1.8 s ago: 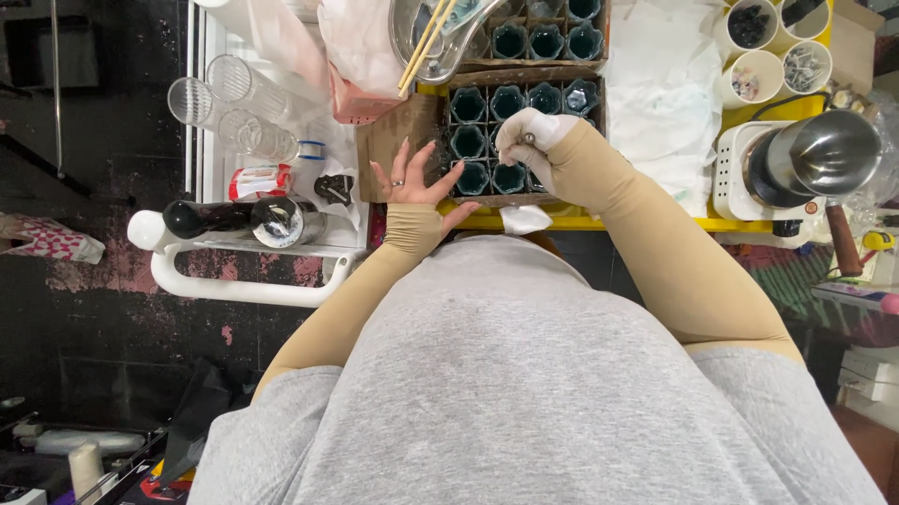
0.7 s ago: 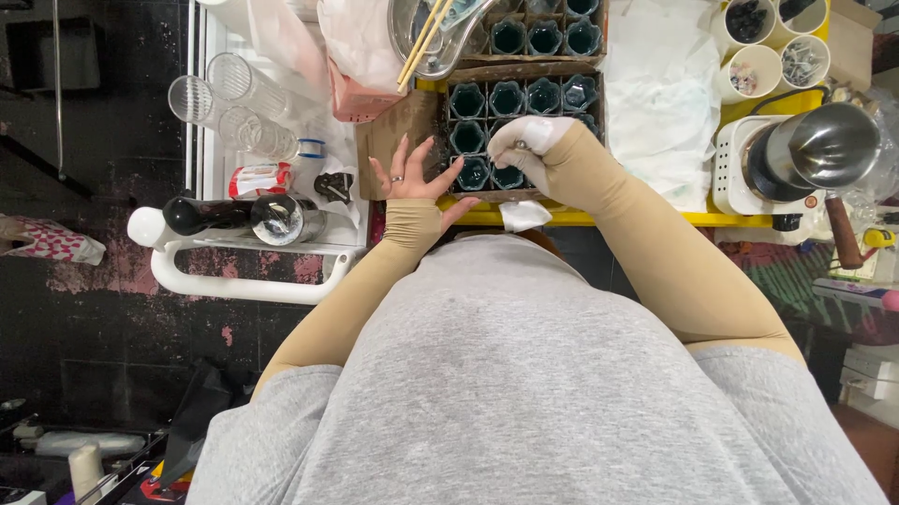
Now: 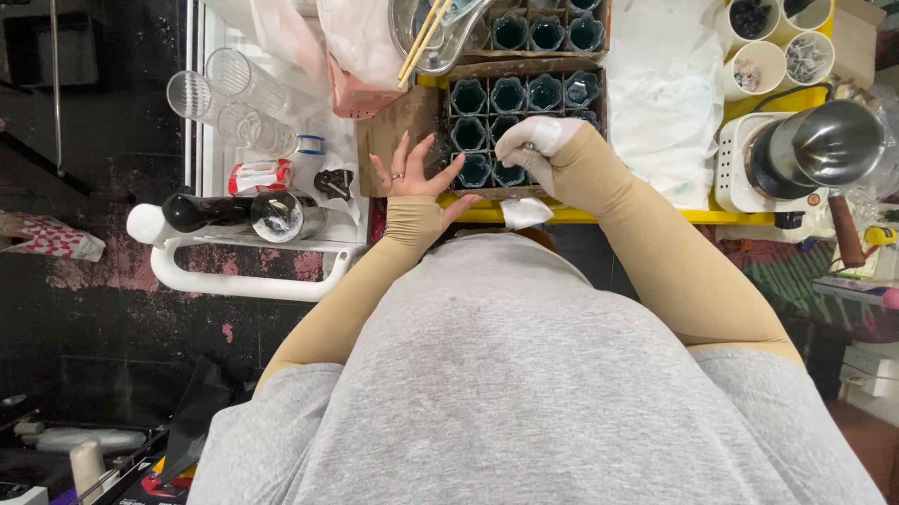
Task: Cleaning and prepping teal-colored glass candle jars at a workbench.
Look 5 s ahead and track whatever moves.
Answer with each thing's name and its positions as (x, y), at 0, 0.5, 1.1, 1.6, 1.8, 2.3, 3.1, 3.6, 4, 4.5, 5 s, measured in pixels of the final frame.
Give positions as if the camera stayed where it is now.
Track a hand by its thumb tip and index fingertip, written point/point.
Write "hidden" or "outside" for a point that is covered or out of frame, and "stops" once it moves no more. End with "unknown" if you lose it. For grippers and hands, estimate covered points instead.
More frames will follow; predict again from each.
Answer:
long thin metal cleaning rod with a wipe on its tip: (515, 151) (519, 161) (507, 183) (497, 173) (491, 173) (477, 168) (486, 156) (483, 148) (480, 144) (486, 138) (490, 139)
right hand: (512, 154)/(503, 151) (510, 166)/(505, 160) (499, 191)/(492, 185) (486, 179)/(481, 174) (479, 178)/(477, 172) (467, 179)/(457, 167) (473, 164)/(469, 156) (467, 153)/(466, 149) (462, 149)/(465, 143) (471, 138)/(478, 134) (476, 139)/(481, 136)

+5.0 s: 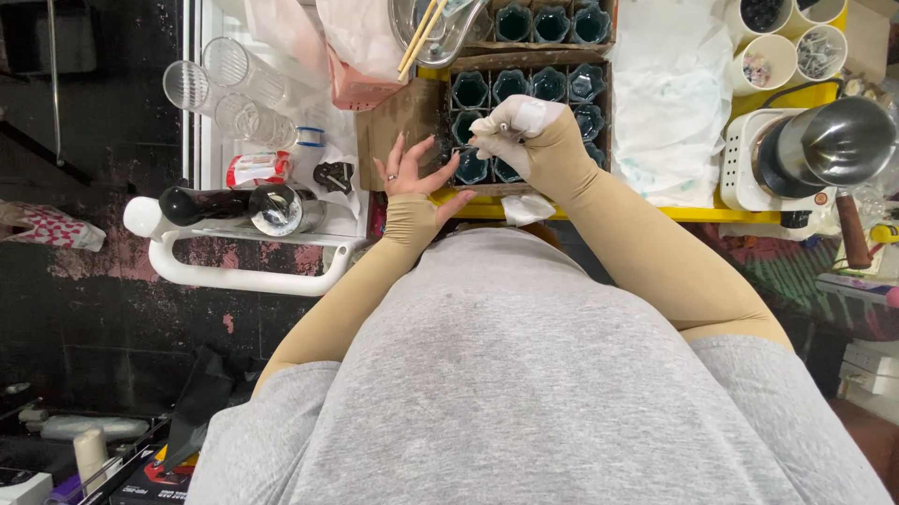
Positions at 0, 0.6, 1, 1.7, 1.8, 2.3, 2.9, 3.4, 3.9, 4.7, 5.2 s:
long thin metal cleaning rod with a wipe on its tip: (494, 136) (498, 141) (499, 145) (515, 143) (512, 148) (519, 140) (506, 136) (499, 161) stops
right hand: (481, 135)/(486, 133) (481, 151)/(492, 139) (488, 150)/(491, 142) (499, 147)/(513, 140) (500, 151)/(510, 145) (504, 142)/(517, 138) (493, 139)/(493, 125) (483, 172)/(495, 159) (484, 174)/(498, 161) (485, 179)/(494, 169) (488, 172)/(495, 165)

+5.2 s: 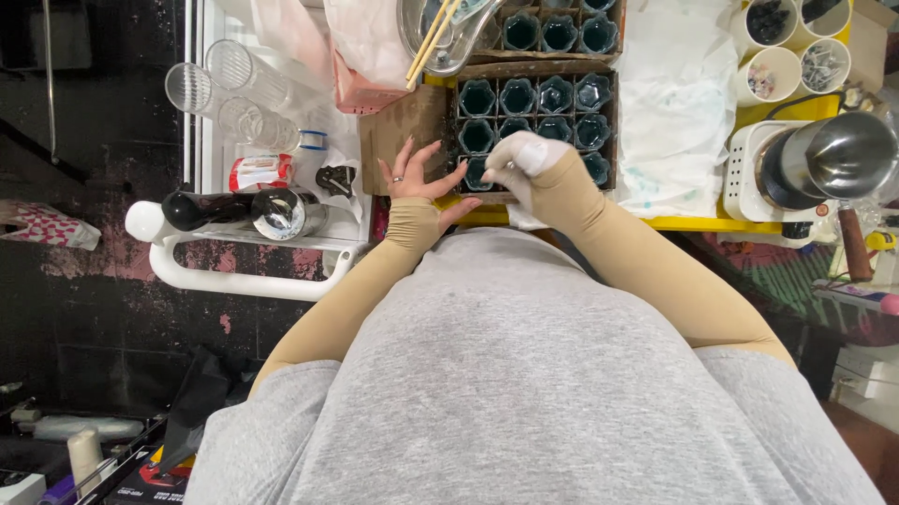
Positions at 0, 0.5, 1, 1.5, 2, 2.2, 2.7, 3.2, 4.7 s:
long thin metal cleaning rod with a wipe on its tip: (503, 167) (535, 161) (536, 120) (522, 110) (524, 111) (526, 111) (526, 106) (533, 102) (511, 122)
left hand: (477, 207)/(467, 172) (475, 201)/(469, 171) (480, 195)/(461, 139) stops
right hand: (489, 176)/(495, 169) (523, 163)/(528, 161) (519, 120)/(527, 118) (508, 107)/(518, 107) (510, 112)/(520, 109) (513, 106)/(522, 106) (513, 104)/(521, 105) (520, 101)/(528, 102) (492, 127)/(508, 120)

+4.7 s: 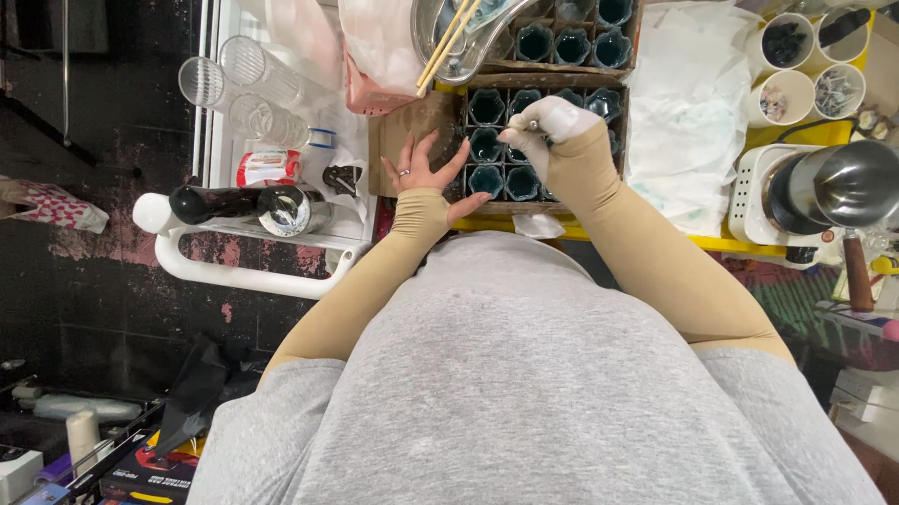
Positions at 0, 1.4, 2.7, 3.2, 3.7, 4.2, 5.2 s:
long thin metal cleaning rod with a wipe on its tip: (521, 130) (510, 142) (516, 88) (510, 82) (505, 72) (506, 72) (559, 113)
left hand: (487, 203)/(470, 147) (487, 200)/(469, 147) (490, 198)/(472, 146) (488, 195)/(472, 142) (490, 191)/(475, 141) (487, 188)/(471, 143) (488, 172)/(470, 113)
right hand: (503, 134)/(519, 128) (495, 152)/(507, 146) (508, 97)/(510, 92) (502, 97)/(496, 89) (496, 88)/(493, 80) (498, 93)/(496, 85) (545, 121)/(545, 114)

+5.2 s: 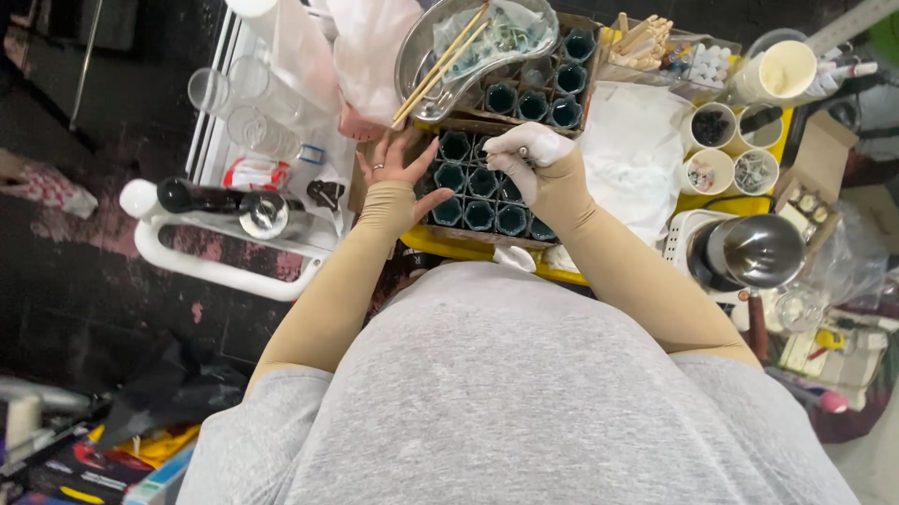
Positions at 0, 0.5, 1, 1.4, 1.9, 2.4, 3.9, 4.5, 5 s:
long thin metal cleaning rod with a wipe on its tip: (507, 150) (471, 132) (461, 147) (458, 140) (459, 124) (452, 136) (468, 122) (472, 112) (455, 106)
right hand: (495, 156)/(495, 150) (459, 138)/(456, 124) (445, 153)/(441, 141) (443, 143)/(439, 132) (445, 129)/(441, 119) (442, 147)/(439, 139) (461, 126)/(450, 118) (464, 118)/(456, 110) (444, 113)/(438, 109)

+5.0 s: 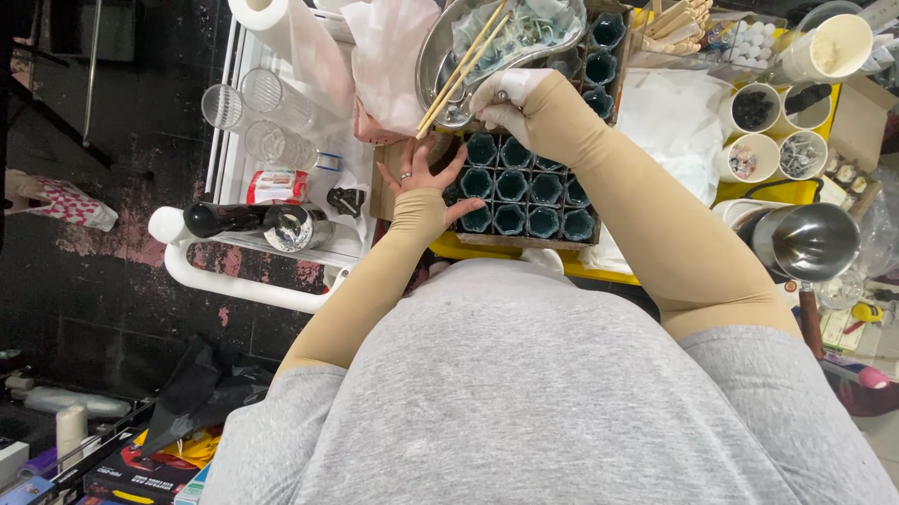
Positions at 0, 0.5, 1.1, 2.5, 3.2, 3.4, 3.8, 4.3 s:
long thin metal cleaning rod with a wipe on its tip: (496, 107) (499, 103) (509, 106) (519, 135) (629, 127) (592, 125) (567, 141) (701, 182)
right hand: (484, 114)/(478, 110) (487, 110)/(481, 107) (497, 109)/(491, 104) (503, 136)/(504, 127) (705, 109)/(693, 117) (655, 108)/(648, 111) (610, 119)/(604, 121) (783, 185)/(777, 181)

